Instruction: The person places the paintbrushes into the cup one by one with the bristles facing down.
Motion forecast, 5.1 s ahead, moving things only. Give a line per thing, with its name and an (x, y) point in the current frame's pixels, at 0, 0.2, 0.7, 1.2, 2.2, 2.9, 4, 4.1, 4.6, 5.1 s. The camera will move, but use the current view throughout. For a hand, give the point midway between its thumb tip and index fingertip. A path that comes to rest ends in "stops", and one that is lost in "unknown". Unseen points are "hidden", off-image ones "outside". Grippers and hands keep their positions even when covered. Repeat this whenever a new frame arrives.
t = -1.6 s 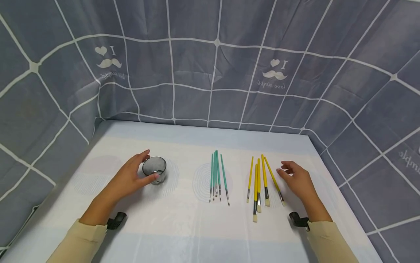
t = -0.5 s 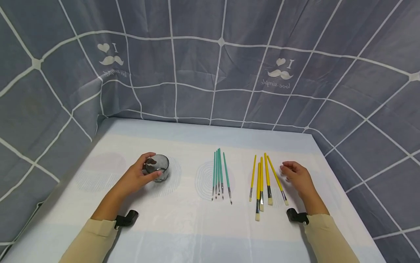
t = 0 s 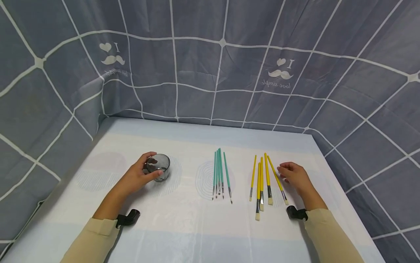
slim yellow paintbrush: (277, 179) (277, 179) (277, 179) (277, 178) (278, 171) (271, 159) (238, 149) (235, 148) (218, 141) (197, 137)
right hand: (277, 167) (275, 168) (272, 173) (272, 173) (274, 163) (268, 153) (236, 141) (233, 140) (215, 134) (195, 130)

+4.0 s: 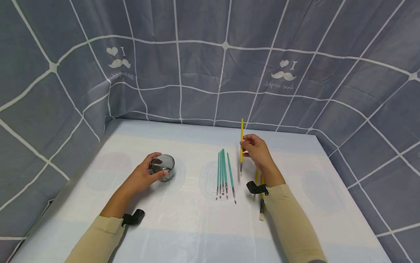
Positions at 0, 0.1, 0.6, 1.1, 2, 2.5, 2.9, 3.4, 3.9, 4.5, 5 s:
slim yellow paintbrush: (241, 149) (239, 148) (221, 141) (201, 137) (179, 136) (176, 137) (172, 139) (170, 147) (169, 151) stops
right hand: (239, 141) (236, 140) (218, 134) (199, 131) (175, 130) (173, 132) (170, 133) (167, 142) (166, 148) (166, 151) (179, 149)

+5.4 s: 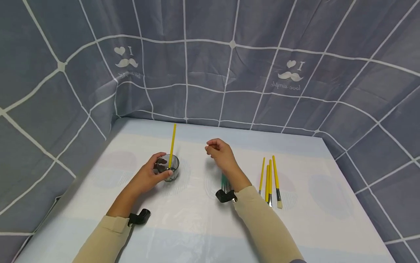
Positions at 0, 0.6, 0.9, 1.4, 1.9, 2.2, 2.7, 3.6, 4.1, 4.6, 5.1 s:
wide yellow paintbrush: (276, 181) (276, 181) (276, 181) (276, 181) (276, 181) (276, 181) (276, 181) (279, 180) (278, 176) (275, 171) (266, 167)
right hand: (203, 146) (238, 147) (256, 150) (273, 155) (277, 162) (275, 165) (274, 170) (275, 170) (274, 165) (271, 158) (262, 155)

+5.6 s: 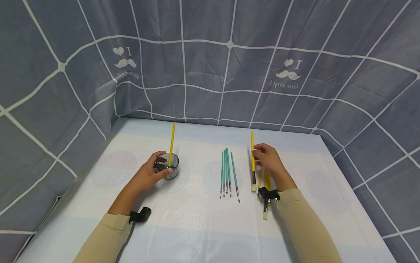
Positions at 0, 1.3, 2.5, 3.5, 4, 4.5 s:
wide yellow paintbrush: (253, 161) (217, 153) (187, 144) (180, 136) (176, 146) (176, 148)
right hand: (251, 150) (215, 142) (184, 132) (179, 126) (175, 139) (174, 142)

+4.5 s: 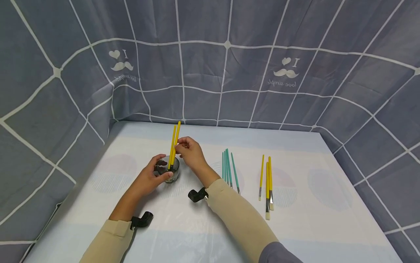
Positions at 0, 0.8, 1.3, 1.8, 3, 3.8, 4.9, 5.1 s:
wide yellow paintbrush: (270, 183) (270, 183) (270, 183) (270, 183) (270, 183) (279, 189) (280, 186) (280, 182)
right hand: (173, 145) (203, 142) (236, 146) (262, 150) (270, 168) stops

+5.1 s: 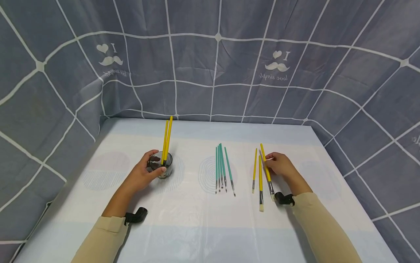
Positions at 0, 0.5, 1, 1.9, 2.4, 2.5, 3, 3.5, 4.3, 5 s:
wide yellow paintbrush: (267, 172) (262, 165) (250, 161) (223, 148) (202, 141) (198, 138) (184, 131) (175, 128) (166, 139) (166, 141)
right hand: (263, 161) (257, 153) (247, 148) (220, 136) (201, 131) (198, 129) (185, 122) (179, 120) (167, 134) (166, 140)

